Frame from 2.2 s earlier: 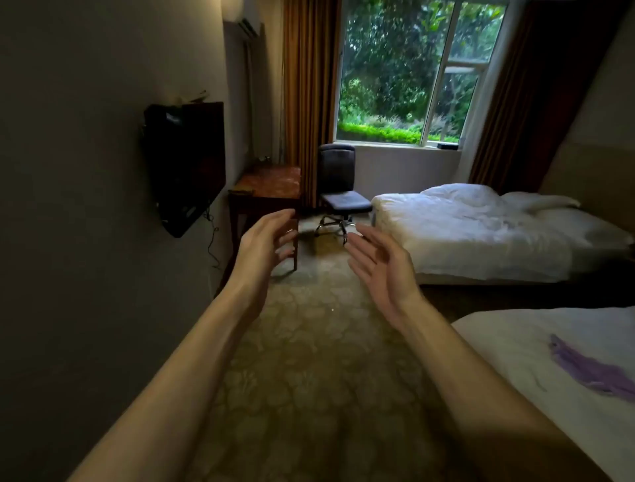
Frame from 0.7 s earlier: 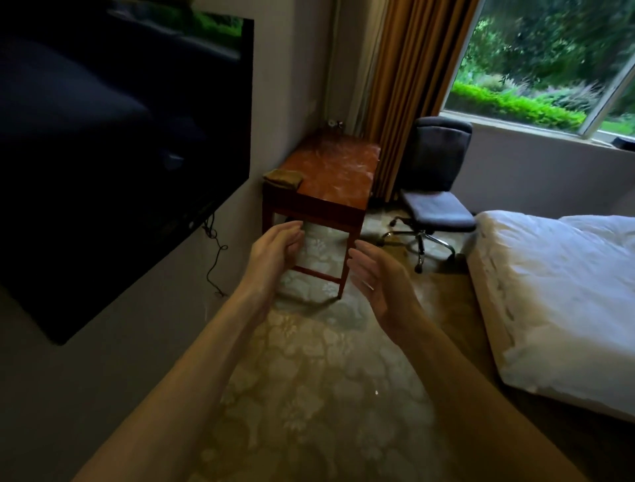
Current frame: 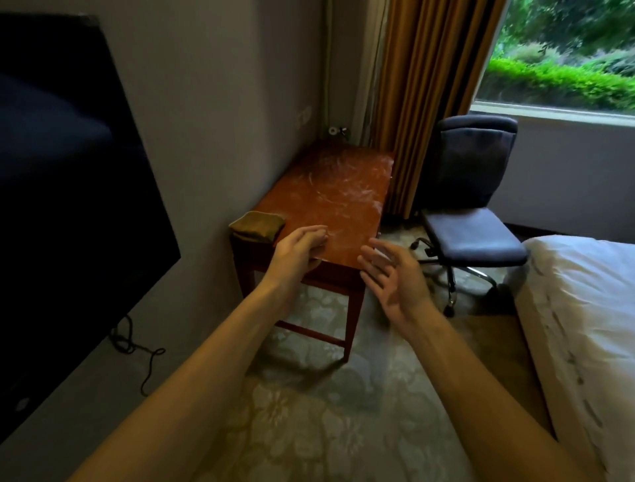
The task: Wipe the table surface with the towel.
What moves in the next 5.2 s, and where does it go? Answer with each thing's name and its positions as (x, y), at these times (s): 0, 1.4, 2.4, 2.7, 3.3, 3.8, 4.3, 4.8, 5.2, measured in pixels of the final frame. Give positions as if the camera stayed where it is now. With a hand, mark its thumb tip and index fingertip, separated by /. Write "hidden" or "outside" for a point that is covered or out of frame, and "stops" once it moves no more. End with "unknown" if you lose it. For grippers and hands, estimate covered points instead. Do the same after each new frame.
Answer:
folded brown towel: (257, 227) (259, 227) (265, 247) (265, 246) (269, 244) (280, 228) (291, 210) (298, 199) (296, 198)
left hand: (320, 231)/(329, 226) (244, 197)/(245, 197) (257, 229)/(255, 221) (253, 225)/(253, 215) (261, 222)/(260, 213) (272, 207)/(272, 198) (284, 191)/(284, 184) (292, 182)/(292, 175) (291, 181)/(291, 175)
right hand: (378, 244)/(368, 241) (263, 203)/(266, 199) (256, 234)/(261, 226) (262, 226)/(267, 218) (265, 223)/(273, 215) (277, 209)/(283, 200) (288, 192)/(294, 185) (295, 182)/(301, 176) (294, 183)/(298, 176)

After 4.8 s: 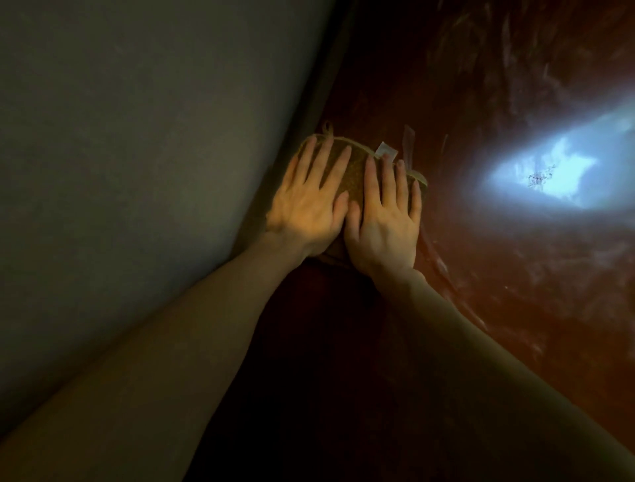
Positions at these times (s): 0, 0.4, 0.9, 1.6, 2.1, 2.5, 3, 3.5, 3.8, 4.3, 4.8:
folded brown towel: (349, 199) (348, 205) (311, 325) outside outside outside outside (385, 442) (404, 359) (433, 257) (448, 214)
left hand: (344, 191)/(342, 148) (343, 200)/(339, 155) (300, 319)/(294, 270) outside/(244, 441) outside outside outside (381, 434)/(378, 382) (402, 353)/(399, 305) (433, 250)/(431, 206) (448, 204)/(446, 161)
right hand: (358, 199)/(378, 159) (354, 207)/(367, 166) (313, 330)/(325, 283) outside/(278, 452) outside outside outside (399, 442)/(415, 395) (418, 359)/(434, 317) (449, 257)/(464, 219) (461, 209)/(474, 173)

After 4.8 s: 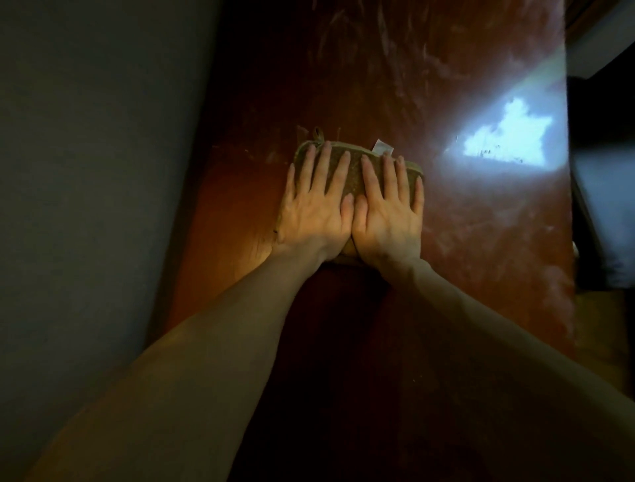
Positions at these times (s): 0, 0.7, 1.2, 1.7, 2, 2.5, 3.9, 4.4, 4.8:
folded brown towel: (353, 202) (312, 430) outside outside outside outside (441, 229) (439, 246) (405, 417)
left hand: (350, 193)/(340, 152) (300, 424)/(287, 376) outside outside outside outside (440, 219)/(432, 179) (437, 243)/(427, 202) (399, 420)/(389, 370)
right hand: (362, 195)/(370, 158) (317, 438)/(327, 380) outside outside outside outside (459, 220)/(464, 181) (454, 245)/(461, 203) (418, 424)/(428, 370)

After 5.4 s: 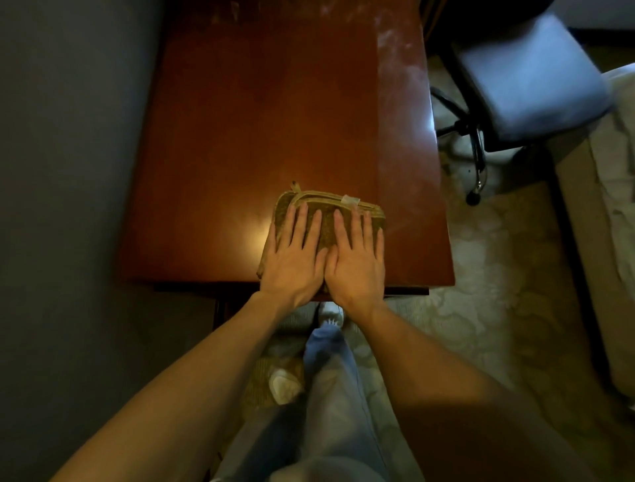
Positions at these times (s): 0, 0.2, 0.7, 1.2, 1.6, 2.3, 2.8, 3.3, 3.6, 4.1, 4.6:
folded brown towel: (324, 241) (340, 250) (404, 245) (405, 189) (399, 135) (390, 54) (389, 44) (392, 78) (397, 130) (392, 236) (388, 241)
left hand: (325, 244)/(314, 209) (344, 252)/(329, 217) (409, 248)/(394, 211) (406, 187)/(391, 156) (397, 132)/(388, 101) (389, 50)/(382, 22) (390, 35)/(382, 11) (393, 78)/(380, 50) (398, 133)/(386, 101) (392, 244)/(380, 204) (385, 237)/(379, 204)
right hand: (335, 245)/(341, 211) (353, 252)/(355, 219) (420, 246)/(417, 212) (416, 186)/(414, 155) (409, 132)/(409, 104) (400, 51)/(401, 26) (399, 37)/(400, 14) (401, 72)/(399, 47) (405, 128)/(406, 100) (401, 237)/(406, 203) (395, 232)/(407, 206)

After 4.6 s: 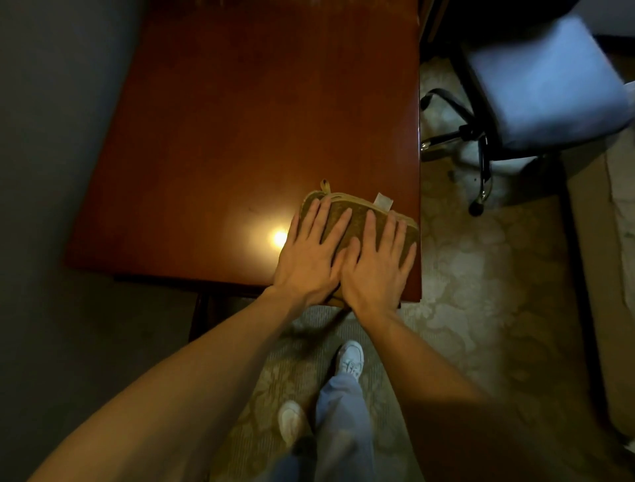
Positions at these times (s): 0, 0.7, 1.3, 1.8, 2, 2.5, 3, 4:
folded brown towel: (351, 249) (384, 131) (388, 54) (383, 31) (381, 27) (376, 23) (344, 11) (283, 0)
left hand: (347, 245)/(345, 208) (382, 121)/(372, 93) (384, 47)/(368, 23) (381, 28)/(358, 8) (378, 26)/(355, 7) (372, 21)/(343, 15) (340, 11)/(311, 13) outside/(250, 1)
right hand: (357, 240)/(376, 213) (395, 113)/(399, 92) (395, 35)/(390, 18) (387, 16)/(376, 0) (385, 13)/outside (372, 10)/outside outside outside

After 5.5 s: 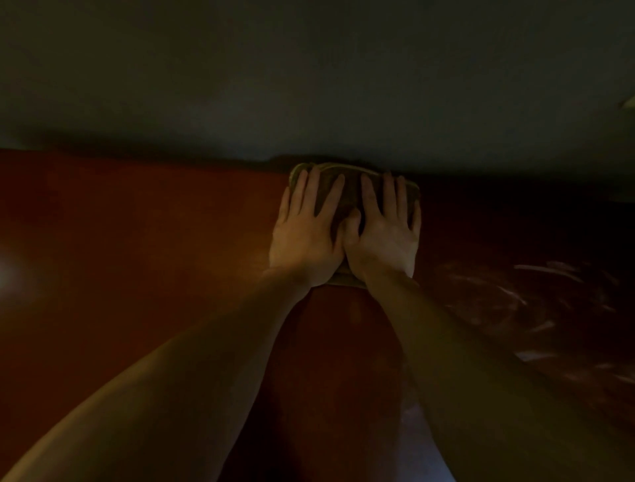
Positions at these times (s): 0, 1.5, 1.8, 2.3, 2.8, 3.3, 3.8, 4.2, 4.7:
folded brown towel: (349, 224) (341, 251) (321, 355) outside outside outside (398, 452) (420, 349) (426, 279)
left hand: (345, 216)/(336, 176) (334, 259)/(323, 217) (315, 364)/(308, 310) outside outside outside (399, 444)/(391, 389) (417, 343)/(407, 293) (425, 275)/(409, 228)
right hand: (357, 210)/(371, 175) (346, 246)/(359, 207) (327, 359)/(349, 308) outside outside outside (421, 435)/(433, 388) (441, 329)/(447, 290) (447, 261)/(452, 228)

